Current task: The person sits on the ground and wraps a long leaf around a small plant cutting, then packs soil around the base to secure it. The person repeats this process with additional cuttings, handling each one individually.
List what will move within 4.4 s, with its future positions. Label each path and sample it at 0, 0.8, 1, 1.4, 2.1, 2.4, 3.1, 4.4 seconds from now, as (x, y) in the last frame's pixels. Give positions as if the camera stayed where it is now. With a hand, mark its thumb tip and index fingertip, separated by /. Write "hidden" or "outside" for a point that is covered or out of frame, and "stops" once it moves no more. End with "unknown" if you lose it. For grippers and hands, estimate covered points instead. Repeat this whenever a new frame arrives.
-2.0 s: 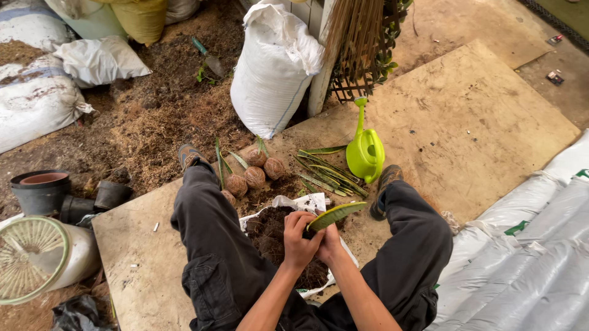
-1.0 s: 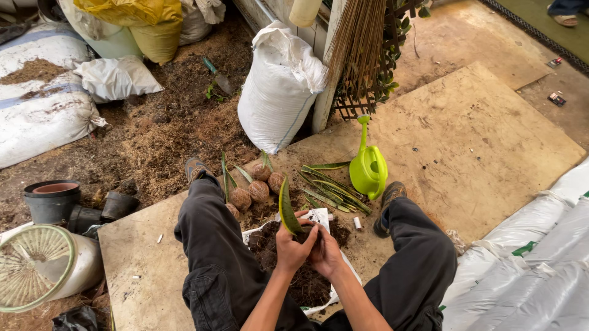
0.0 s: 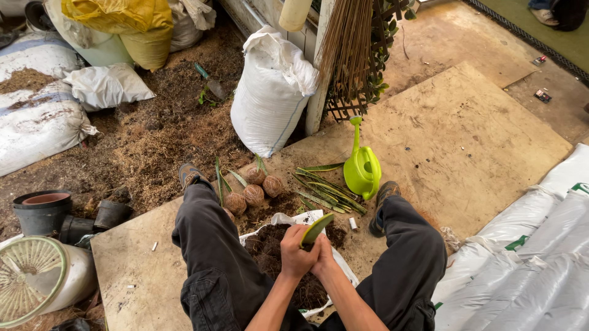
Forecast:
snake plant leaf cutting with soil ball: (308, 241) (306, 246) (300, 243) (306, 250) (313, 237) (305, 237) (300, 231) (307, 244)
left hand: (319, 236)/(314, 228) (318, 236)/(313, 229) (318, 233)/(312, 231) (322, 241)/(316, 235) (325, 247)/(313, 227) (320, 237)/(306, 230) (304, 227)/(304, 225) (277, 236)/(296, 238)
right hand: (314, 228)/(306, 228) (316, 231)/(307, 231) (317, 231)/(307, 230) (315, 228)/(307, 227) (323, 230)/(310, 229) (320, 229)/(307, 229) (321, 221)/(299, 237) (292, 243)/(292, 242)

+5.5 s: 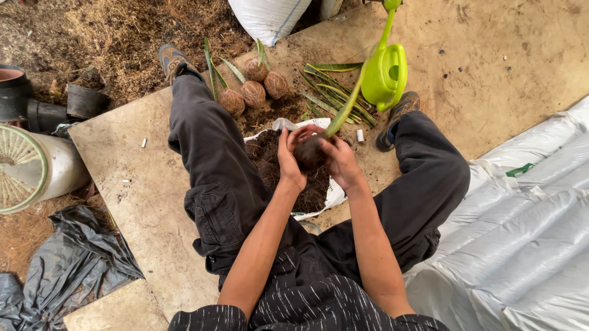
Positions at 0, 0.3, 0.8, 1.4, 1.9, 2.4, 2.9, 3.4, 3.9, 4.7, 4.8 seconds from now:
snake plant leaf cutting with soil ball: (312, 150) (317, 155) (328, 150) (332, 142) (334, 145) (331, 146) (319, 151) (314, 158) (314, 154) (335, 145) (334, 146)
left hand: (282, 129)/(307, 128) (290, 134)/(314, 130) (316, 139)/(321, 129) (326, 136)/(327, 122) (318, 135)/(327, 124) (316, 138)/(322, 127) (296, 129)/(315, 122) (283, 132)/(310, 125) (280, 133)/(305, 127) (339, 164)/(334, 132) (342, 167)/(338, 137)
right hand: (322, 144)/(313, 132) (322, 142)/(320, 137) (336, 130)/(329, 134) (343, 122)/(332, 126) (343, 125)/(333, 127) (339, 128)/(332, 128) (315, 140)/(314, 138) (319, 142)/(313, 139) (321, 140)/(315, 136) (354, 130)/(336, 127) (351, 130)/(329, 129)

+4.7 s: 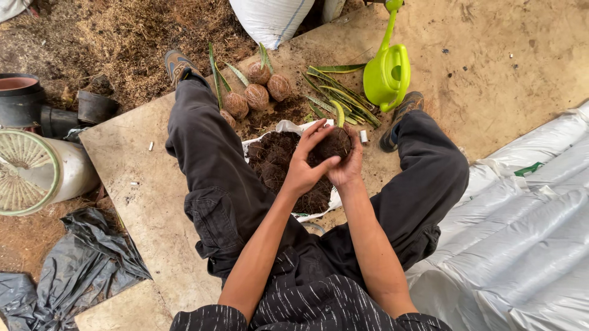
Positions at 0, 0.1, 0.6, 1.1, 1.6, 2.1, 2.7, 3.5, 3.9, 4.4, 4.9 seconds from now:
snake plant leaf cutting with soil ball: (333, 143) (333, 144) (321, 142) (321, 139) (321, 136) (323, 137) (320, 150) (311, 154) (307, 154) (313, 158) (311, 157)
left hand: (337, 162)/(332, 130) (340, 165)/(336, 135) (329, 150)/(320, 121) (317, 144)/(318, 120) (313, 140)/(312, 115) (314, 140)/(315, 119) (294, 133)/(308, 120) (283, 140)/(306, 134) (270, 137)/(297, 125) (281, 138)/(303, 140) (277, 140)/(303, 129)
right hand: (353, 128)/(335, 124) (350, 127)/(328, 126) (335, 137)/(324, 126) (336, 137)/(325, 125) (335, 141)/(325, 122) (328, 146)/(322, 128) (333, 132)/(320, 132) (303, 148)/(307, 142) (309, 156)/(308, 135) (305, 151)/(308, 148) (311, 145)/(312, 140)

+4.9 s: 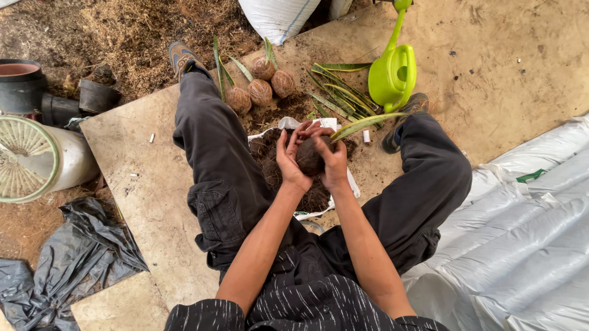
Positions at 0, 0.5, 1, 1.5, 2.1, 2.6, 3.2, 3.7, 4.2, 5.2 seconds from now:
snake plant leaf cutting with soil ball: (315, 154) (315, 147) (303, 133) (286, 129) (286, 128) (282, 127) (285, 127) (289, 129) (288, 131) (311, 142)
left hand: (281, 135)/(308, 125) (286, 127)/(304, 126) (315, 135)/(303, 125) (296, 129)/(285, 124) (296, 126)/(284, 123) (293, 125)/(281, 123) (295, 124)/(283, 121) (300, 127)/(288, 124) (299, 130)/(286, 125) (322, 147)/(317, 128)
right hand: (316, 141)/(317, 137) (326, 133)/(315, 128) (323, 127)/(319, 129) (305, 150)/(302, 136) (298, 171)/(300, 153) (298, 146)/(296, 126) (292, 171)/(298, 153) (294, 168)/(292, 170) (294, 167)/(299, 158) (341, 145)/(326, 146)

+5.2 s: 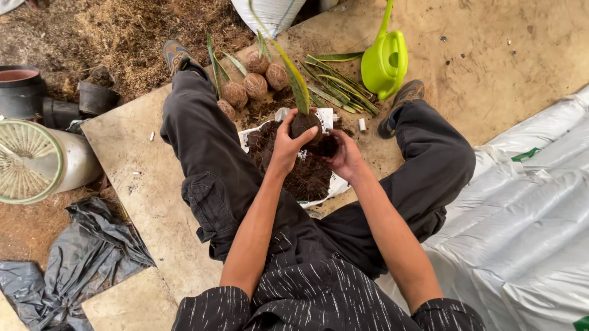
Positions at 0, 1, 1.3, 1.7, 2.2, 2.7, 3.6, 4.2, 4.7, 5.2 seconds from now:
snake plant leaf cutting with soil ball: (305, 126) (312, 130) (313, 132) (302, 131) (300, 128) (299, 134) (308, 137) (307, 138) (313, 143) (316, 141)
left hand: (315, 130)/(310, 112) (324, 132)/(309, 115) (326, 130)/(309, 117) (314, 130)/(305, 119) (314, 127)/(302, 119) (311, 134)/(301, 121) (309, 130)/(305, 122) (316, 126)/(313, 124) (327, 133)/(321, 125) (325, 140)/(320, 129)
right hand: (334, 129)/(320, 131) (340, 128)/(324, 125) (335, 125)/(315, 119) (343, 130)/(324, 126) (320, 139)/(319, 116) (336, 127)/(314, 122) (334, 122)/(314, 122) (339, 121)/(311, 124) (330, 125)/(314, 122) (328, 129)/(317, 127)

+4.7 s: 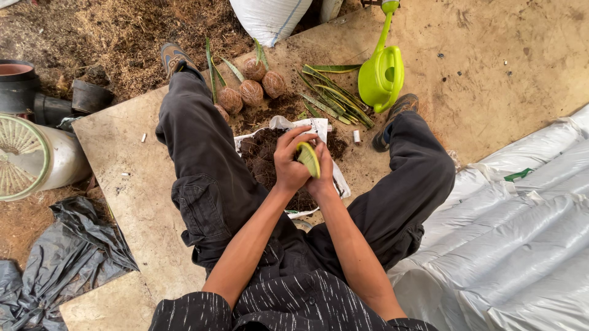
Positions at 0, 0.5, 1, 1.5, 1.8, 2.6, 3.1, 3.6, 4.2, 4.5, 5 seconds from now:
snake plant leaf cutting with soil ball: (305, 156) (308, 155) (306, 158) (298, 146) (308, 158) (306, 157) (309, 153) (313, 157) (311, 150) (310, 156) (306, 153)
left hand: (318, 147)/(312, 139) (316, 154)/(312, 143) (317, 151)/(309, 142) (313, 141)/(303, 135) (317, 153)/(315, 146) (317, 147)/(310, 145) (320, 150)/(311, 147) (325, 154)/(317, 150) (324, 156)/(313, 141) (321, 158)/(312, 146) (319, 148)/(315, 140)

